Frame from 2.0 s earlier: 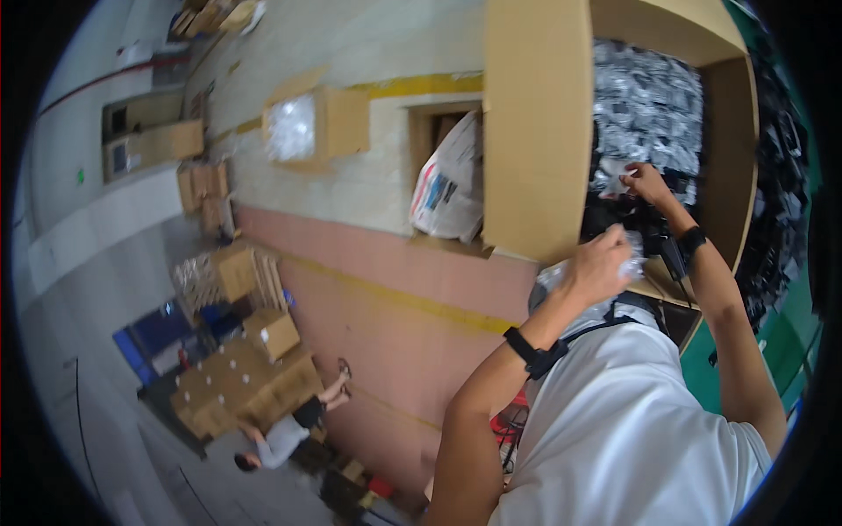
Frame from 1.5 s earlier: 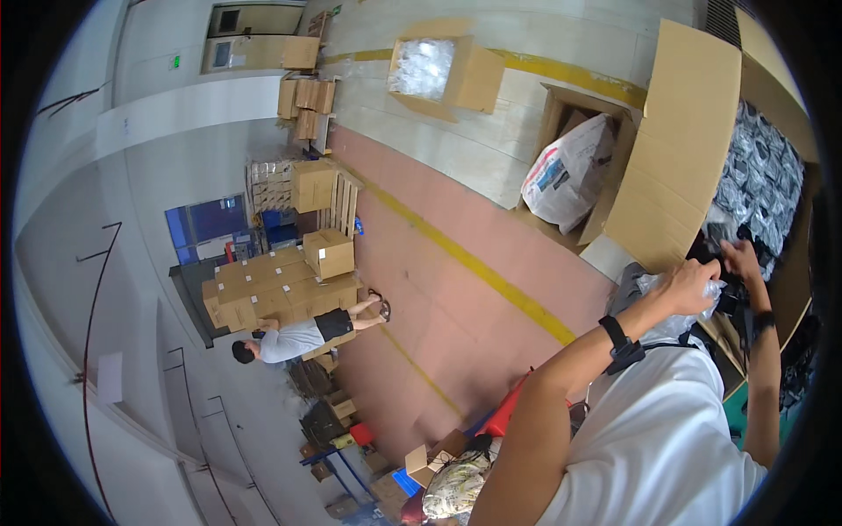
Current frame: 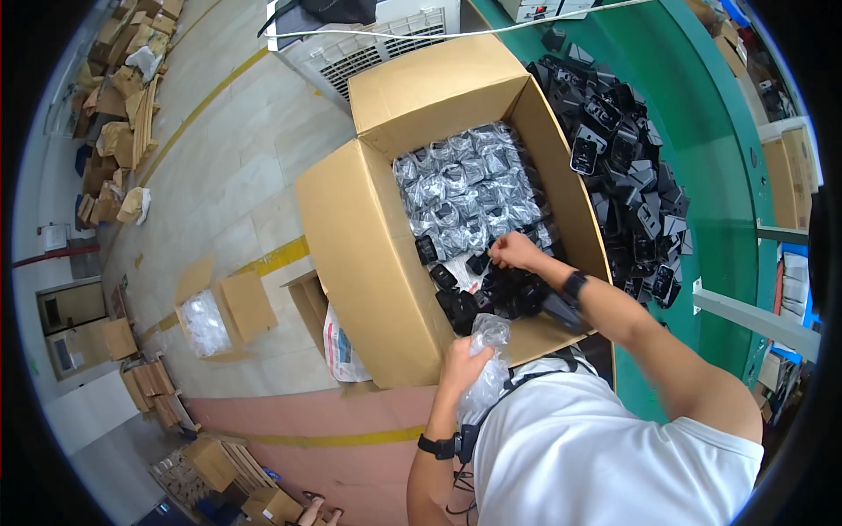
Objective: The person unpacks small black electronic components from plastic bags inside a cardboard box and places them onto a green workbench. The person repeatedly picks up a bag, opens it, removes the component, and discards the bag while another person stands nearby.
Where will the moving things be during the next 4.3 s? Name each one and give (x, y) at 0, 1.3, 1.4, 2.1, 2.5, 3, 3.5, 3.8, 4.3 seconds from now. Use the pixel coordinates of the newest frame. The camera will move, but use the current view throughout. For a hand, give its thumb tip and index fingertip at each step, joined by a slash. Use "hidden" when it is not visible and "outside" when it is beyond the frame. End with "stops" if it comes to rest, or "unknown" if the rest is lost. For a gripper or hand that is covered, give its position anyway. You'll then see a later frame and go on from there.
bunch of empty clear plastic bags: (484, 366) (481, 357) (481, 366) (479, 364) (480, 370) (488, 354) (482, 351) (480, 344) (472, 360)
small clear plastic bag: hidden (503, 227) (499, 227) (489, 292) (502, 321) hidden hidden hidden hidden
small clear plastic bag: hidden hidden hidden (525, 215) (515, 212) (520, 264) (507, 297) hidden hidden
left hand: (491, 349)/(487, 346) (481, 344)/(481, 329) (479, 351)/(482, 336) (499, 330)/(481, 327) (485, 352)/(480, 348) (499, 331)/(486, 300) (475, 324)/(476, 322) (469, 315)/(471, 317) (469, 329)/(473, 325)
right hand: (490, 257)/(494, 260) (503, 258)/(507, 271) (498, 239)/(507, 245) (501, 301)/(508, 312) (509, 226)/(522, 224) (512, 300)/(518, 306) (532, 249)/(525, 270) (489, 289)/(496, 305) (526, 236)/(526, 248)

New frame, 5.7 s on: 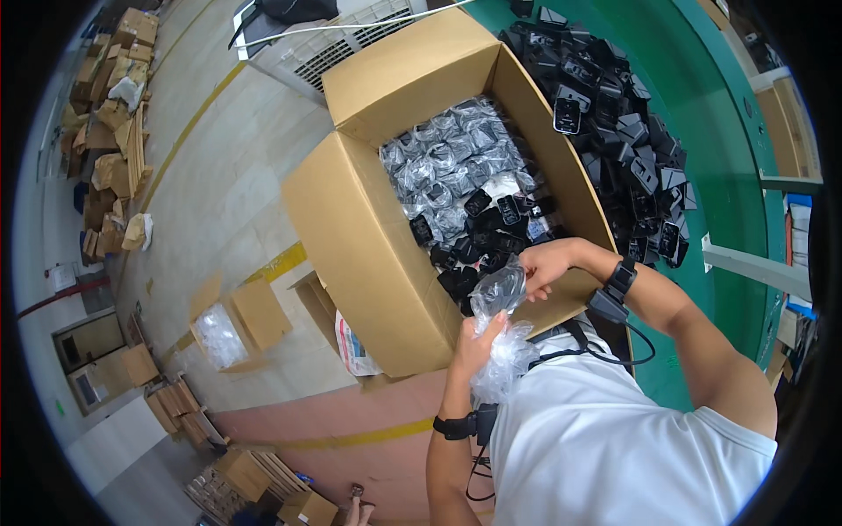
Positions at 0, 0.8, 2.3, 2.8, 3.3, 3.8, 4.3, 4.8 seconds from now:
bunch of empty clear plastic bags: (501, 358) (484, 350) (480, 347) (496, 332) (497, 339) (505, 332) (497, 348) (493, 340)
small clear plastic bag: hidden hidden (469, 250) (488, 275) hidden hidden hidden hidden
small clear plastic bag: hidden hidden hidden hidden (525, 185) (501, 263) hidden hidden
small clear plastic bag: hidden hidden hidden hidden hidden hidden (467, 181) (497, 211)
left hand: (502, 317)/(507, 325) (471, 318)/(483, 314) (466, 307)/(464, 312) (492, 300)/(490, 300) (485, 310)/(485, 312) (505, 286)/(503, 299) (485, 328)/(480, 312) (481, 299)/(484, 302)
right hand: (526, 293)/(533, 297) (492, 232)/(493, 232) (485, 256)/(491, 266) (522, 215)/(520, 222) (525, 191)/(524, 202) (512, 287)/(523, 296) (478, 179)/(487, 192) (494, 211)/(499, 228)

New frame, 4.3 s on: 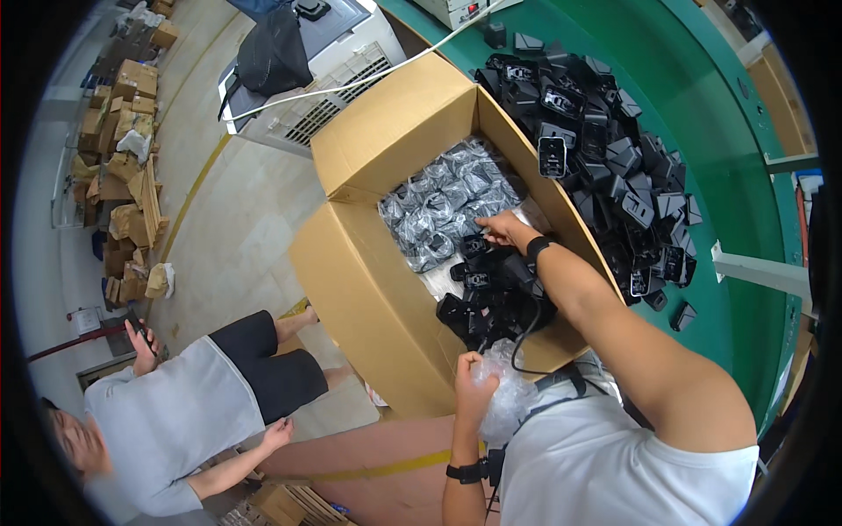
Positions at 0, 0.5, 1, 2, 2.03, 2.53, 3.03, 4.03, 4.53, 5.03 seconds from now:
bunch of empty clear plastic bags: (504, 389) (500, 382) (501, 377) (494, 371) (495, 372) (495, 357) (480, 350) (449, 316) (467, 286) (500, 270)
small clear plastic bag: (468, 224) (495, 257) (496, 334) hidden hidden hidden hidden hidden hidden hidden
left hand: (491, 372)/(486, 357) (485, 346)/(490, 347) (492, 350)/(492, 353) (483, 341)/(487, 343) (484, 343)/(487, 345) (489, 340)/(470, 312) (469, 324)/(475, 317) (428, 293)/(444, 284) (461, 276)/(443, 270) (497, 276)/(476, 258)
right hand: (478, 220)/(489, 232) (493, 257)/(499, 273) (502, 222)/(510, 235) (505, 250)/(502, 255) (509, 224)/(508, 233) (509, 245)/(518, 259) (485, 365)/(461, 321) (447, 331)/(428, 307) (484, 275)/(442, 300) (479, 278)/(467, 273)

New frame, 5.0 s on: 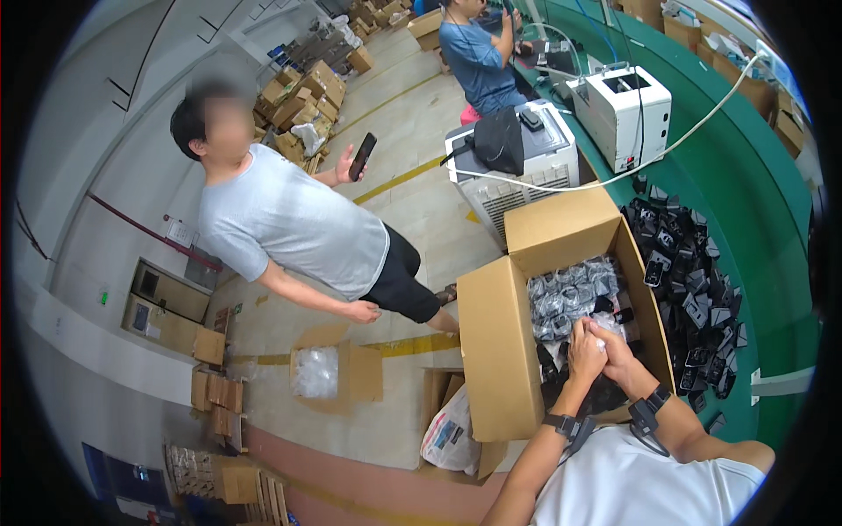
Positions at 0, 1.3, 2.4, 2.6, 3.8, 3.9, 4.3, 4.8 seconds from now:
bunch of empty clear plastic bags: (603, 331) (562, 361) (518, 402) (546, 379) (559, 401) (558, 406) (562, 390) (581, 385)
small clear plastic bag: hidden hidden (546, 342) (563, 346) hidden hidden hidden hidden
left hand: (598, 339)/(589, 323) (567, 349)/(570, 338) (528, 386)/(531, 387) (548, 365)/(549, 375) (554, 398)/(559, 395) (555, 399)/(558, 400) (565, 369)/(568, 378) (579, 366)/(580, 378)
right hand: (591, 328)/(584, 326) (554, 362)/(548, 329) (551, 342)/(554, 350) (559, 359)/(562, 372) (573, 326)/(579, 317) (574, 323)/(579, 320) (591, 323)/(592, 325) (583, 358)/(583, 362)

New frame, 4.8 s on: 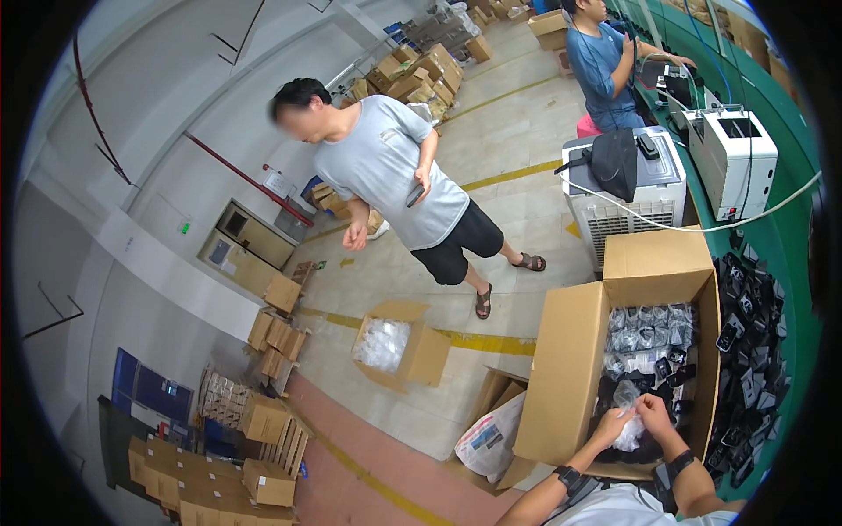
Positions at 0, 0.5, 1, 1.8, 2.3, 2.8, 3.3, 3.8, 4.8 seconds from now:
bunch of empty clear plastic bags: (628, 429) (594, 452) (597, 433) (630, 423) (620, 427) (589, 461) (576, 466) (583, 450) (616, 455)
small clear plastic bag: (626, 394) (606, 420) hidden hidden hidden hidden hidden hidden hidden
small clear plastic bag: hidden hidden hidden (649, 387) (636, 400) hidden hidden hidden hidden
left hand: (633, 409)/(629, 421) (596, 444)/(602, 437) (601, 422)/(595, 430) (627, 388)/(636, 400) (624, 412)/(619, 411) (594, 443)/(592, 438) (582, 449)/(586, 443) (589, 423)/(591, 423) (632, 423)/(637, 436)
right hand: (639, 402)/(638, 406) (608, 370)/(622, 364) (616, 373)/(620, 374) (657, 390)/(659, 384) (661, 386)/(659, 383) (622, 344)/(625, 358) (612, 345)/(607, 361) (617, 356)/(615, 367) (636, 439)/(634, 445)

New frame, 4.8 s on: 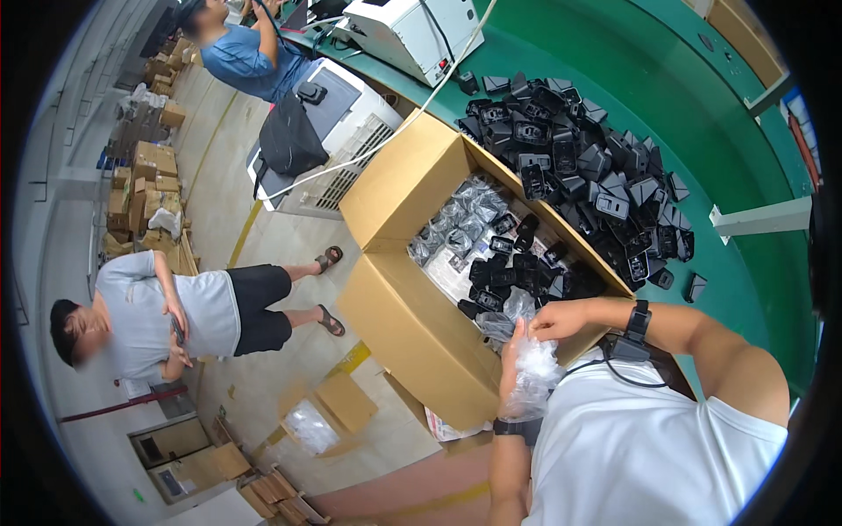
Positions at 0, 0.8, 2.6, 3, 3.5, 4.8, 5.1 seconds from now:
bunch of empty clear plastic bags: (531, 367) (547, 325) (563, 346) (555, 377) (544, 374) (479, 397) (472, 404)
small clear plastic bag: hidden hidden hidden (550, 314) (537, 301) hidden hidden
left hand: (516, 331)/(533, 335) (524, 309)/(538, 299) (563, 338)/(560, 333) (557, 372)/(556, 371) (536, 353)/(538, 360) (468, 387)/(467, 376) (456, 397)/(462, 397)
right hand: (536, 338)/(541, 339) (531, 319)/(528, 304) (564, 337)/(555, 321) (551, 309)/(545, 279) (542, 312)/(546, 306) (550, 343)/(547, 337) (508, 353)/(502, 346)

